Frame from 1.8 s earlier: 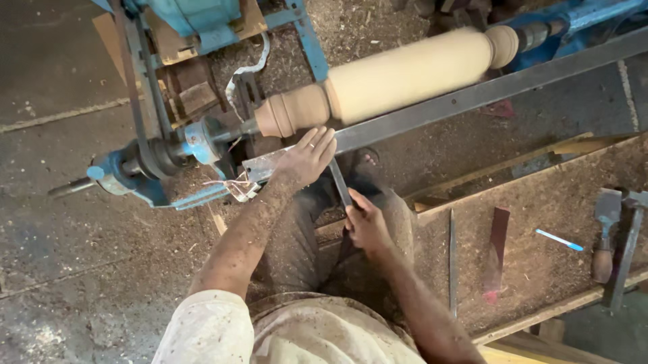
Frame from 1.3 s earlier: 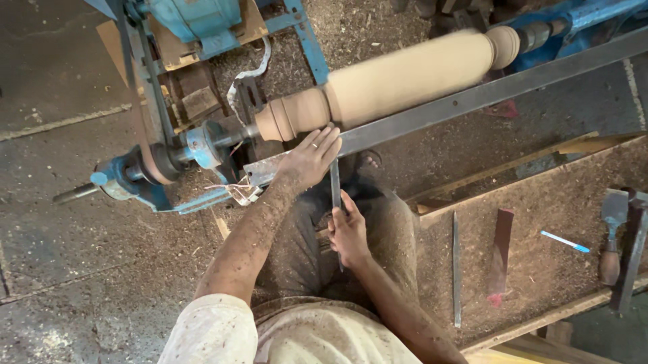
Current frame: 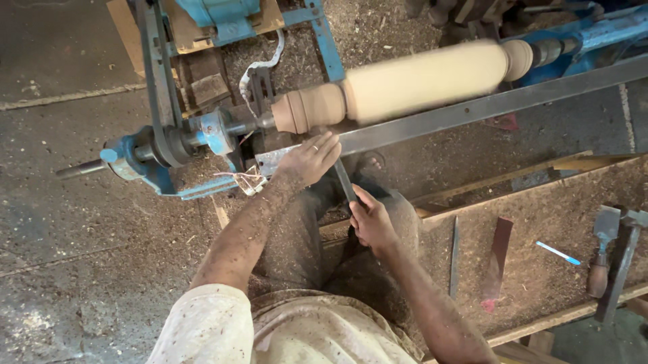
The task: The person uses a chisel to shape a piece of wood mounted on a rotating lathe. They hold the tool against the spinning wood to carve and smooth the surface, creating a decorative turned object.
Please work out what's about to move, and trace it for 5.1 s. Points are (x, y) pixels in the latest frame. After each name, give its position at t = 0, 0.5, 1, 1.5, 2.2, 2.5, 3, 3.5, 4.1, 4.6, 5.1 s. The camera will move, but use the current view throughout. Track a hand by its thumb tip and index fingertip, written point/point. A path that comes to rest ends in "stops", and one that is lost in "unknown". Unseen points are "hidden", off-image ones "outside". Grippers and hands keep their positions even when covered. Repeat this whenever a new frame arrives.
right hand: (351, 205)/(350, 187) (354, 201)/(349, 186) (355, 195)/(349, 180) (363, 195)/(358, 180) (333, 197)/(335, 181) (341, 199)/(340, 182) (351, 197)/(346, 181) (358, 191)/(355, 176) (363, 204)/(360, 186) (353, 201)/(350, 182) (353, 198)/(352, 178)

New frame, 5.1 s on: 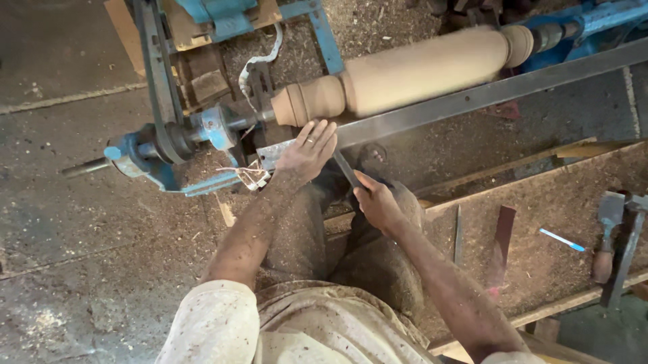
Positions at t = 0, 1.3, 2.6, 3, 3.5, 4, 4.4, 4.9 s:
dark round-nosed turning chisel: (351, 177) (338, 183) (349, 175) (319, 202) (351, 185) stops
left hand: (331, 150)/(337, 130) (333, 149)/(343, 127) (332, 152)/(331, 120) (205, 258)/(189, 245) (334, 160)/(355, 141) (338, 159)/(351, 139) (339, 157)/(350, 137) (341, 157)/(358, 138)
right hand: (356, 190)/(354, 171) (334, 190)/(337, 173) (352, 186)/(345, 170) (310, 209)/(310, 188) (349, 205)/(354, 184) (352, 210)/(354, 190) (358, 205)/(357, 184) (351, 208)/(354, 189)

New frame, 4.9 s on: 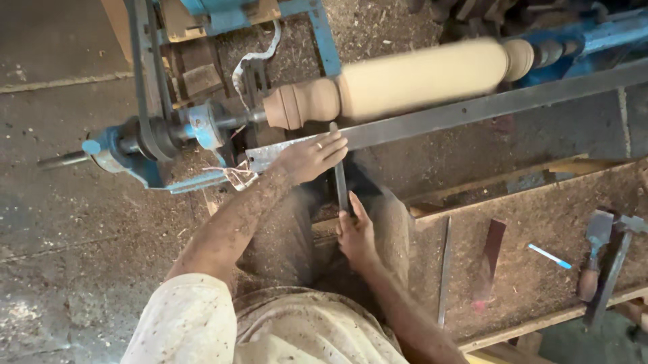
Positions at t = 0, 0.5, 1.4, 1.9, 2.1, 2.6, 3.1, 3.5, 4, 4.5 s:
dark round-nosed turning chisel: (342, 188) (345, 184) (351, 183) (352, 182) (353, 181) (352, 180) (353, 180) (354, 178) (361, 178) (341, 190)
left hand: (334, 161)/(351, 143) (336, 160)/(348, 140) (338, 158)/(347, 138) (336, 155)/(344, 136) (335, 155)/(344, 135) (337, 153)/(345, 133) (334, 151)/(341, 131) (336, 149)/(341, 129) (340, 154)/(338, 128) (334, 160)/(353, 141)
right hand: (341, 213)/(346, 193) (346, 209)/(348, 188) (356, 207)/(357, 187) (356, 204)/(356, 183) (357, 204)/(357, 184) (358, 200)/(356, 181) (358, 198)/(357, 177) (359, 195)/(356, 175) (364, 192)/(359, 172) (336, 211)/(342, 190)

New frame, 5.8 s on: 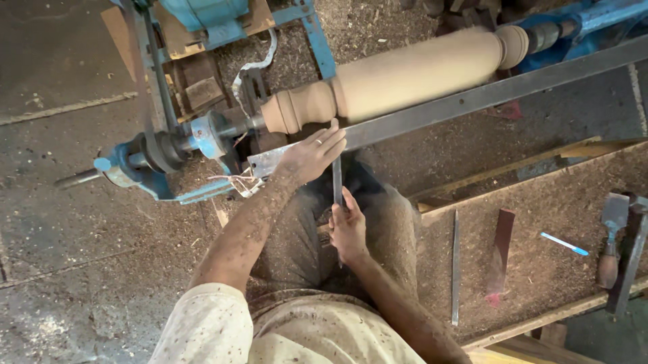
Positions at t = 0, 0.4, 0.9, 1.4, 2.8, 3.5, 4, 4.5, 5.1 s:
dark round-nosed turning chisel: (337, 186) (351, 185) (358, 180) (346, 183) (425, 247) stops
flat steel turning chisel: (455, 267) (455, 267) (455, 267) (455, 267) hidden (455, 277) (385, 213) (334, 182) (334, 170)
left hand: (337, 155)/(349, 135) (338, 158)/(347, 136) (336, 154)/(344, 132) (341, 152)/(352, 131) (265, 210)/(255, 193) (412, 194)/(410, 156) (378, 226)/(376, 223) (326, 165)/(345, 149) (334, 158)/(350, 138)
right hand: (331, 204)/(338, 185) (349, 204)/(350, 184) (368, 201)/(366, 180) (347, 206)/(348, 188) (431, 264)/(445, 262) (447, 277)/(447, 276) (377, 233)/(383, 220) (334, 210)/(328, 205) (331, 199)/(338, 183)

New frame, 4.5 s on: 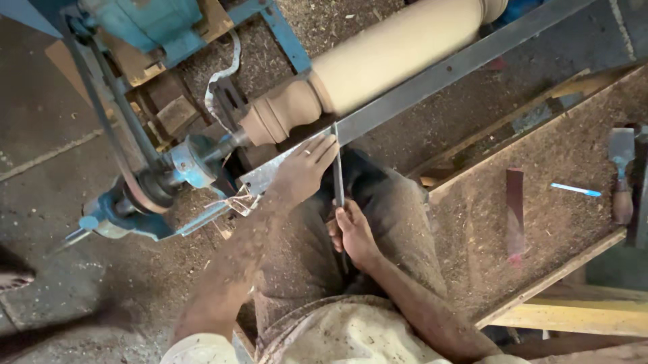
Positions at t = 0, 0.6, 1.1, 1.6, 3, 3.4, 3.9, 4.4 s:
flat steel turning chisel: (339, 194) (335, 183) (335, 183) (330, 182) (364, 176) (363, 171) (347, 176) (328, 184)
left hand: (321, 163)/(337, 143) (328, 155)/(340, 131) (323, 154)/(337, 127) (329, 152)/(336, 125) (332, 158)/(340, 132) (333, 157)/(340, 129) (333, 149)/(334, 130) (334, 144)/(334, 130)
right hand: (339, 206)/(332, 202) (334, 196)/(336, 177) (332, 192)/(333, 173) (324, 192)/(329, 173) (363, 182)/(358, 167) (360, 183)/(359, 163) (344, 187)/(346, 168) (327, 189)/(335, 169)

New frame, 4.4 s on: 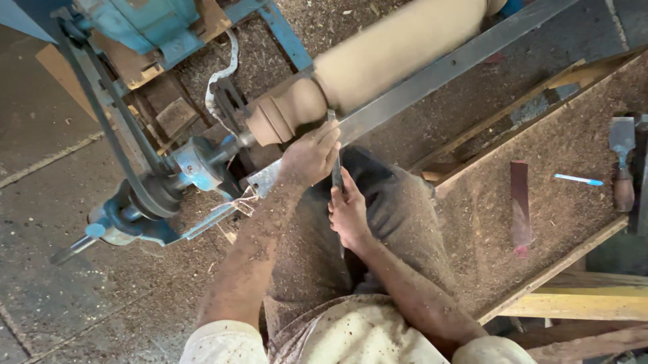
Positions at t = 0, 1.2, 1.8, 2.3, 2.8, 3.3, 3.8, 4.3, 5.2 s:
flat steel turning chisel: (337, 182) (305, 183) (341, 179) (359, 171) (368, 166) (371, 164) (355, 170) (340, 180) (354, 171)
left hand: (338, 142)/(337, 127) (337, 140)/(339, 127) (343, 140)/(342, 123) (347, 154)/(344, 127) (347, 158)/(348, 124) (348, 161)/(347, 124) (349, 153)/(342, 125) (348, 144)/(340, 122) (345, 157)/(339, 131)
right hand: (331, 187)/(338, 167) (298, 165)/(300, 156) (338, 179)/(332, 175) (360, 178)/(351, 176) (370, 173)/(363, 176) (374, 170)/(365, 168) (356, 179)/(348, 175) (336, 181)/(331, 173) (355, 180)/(349, 164)

